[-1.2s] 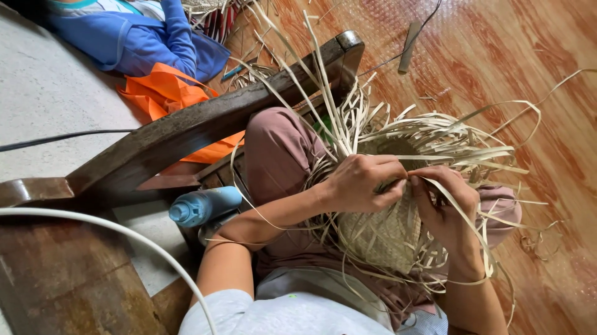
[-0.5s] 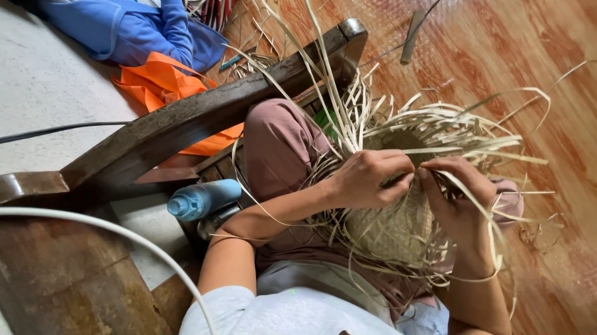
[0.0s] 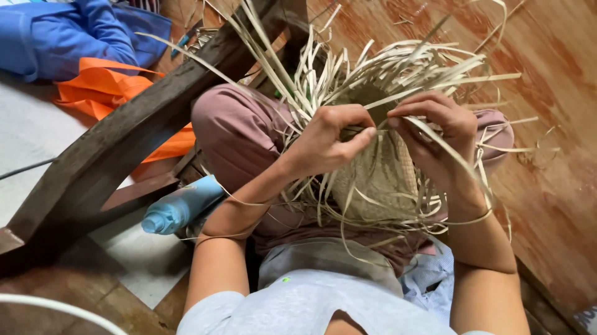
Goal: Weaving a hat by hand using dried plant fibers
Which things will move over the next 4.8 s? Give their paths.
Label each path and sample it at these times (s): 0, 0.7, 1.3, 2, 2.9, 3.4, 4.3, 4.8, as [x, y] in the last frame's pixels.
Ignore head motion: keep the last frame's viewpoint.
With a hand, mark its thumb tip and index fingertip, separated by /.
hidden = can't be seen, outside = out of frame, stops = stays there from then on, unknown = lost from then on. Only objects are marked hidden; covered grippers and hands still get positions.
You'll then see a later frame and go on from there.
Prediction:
partly woven straw hat with loose fiber strands: [375, 154] [375, 151] [366, 149] [358, 154] [365, 163] [365, 160] [370, 162] [374, 157]
left hand: [374, 132]/[373, 138] [381, 129]/[377, 139] [373, 130]/[366, 146] [372, 127]/[368, 133] [376, 157]/[391, 151] [372, 133]/[371, 134] [396, 156]/[382, 150] [383, 149]/[374, 151]
right hand: [390, 116]/[391, 115] [377, 154]/[372, 151] [372, 158]/[373, 134] [382, 138]/[377, 133] [402, 141]/[392, 137] [385, 148]/[391, 130] [390, 154]/[394, 142] [385, 162]/[387, 147]

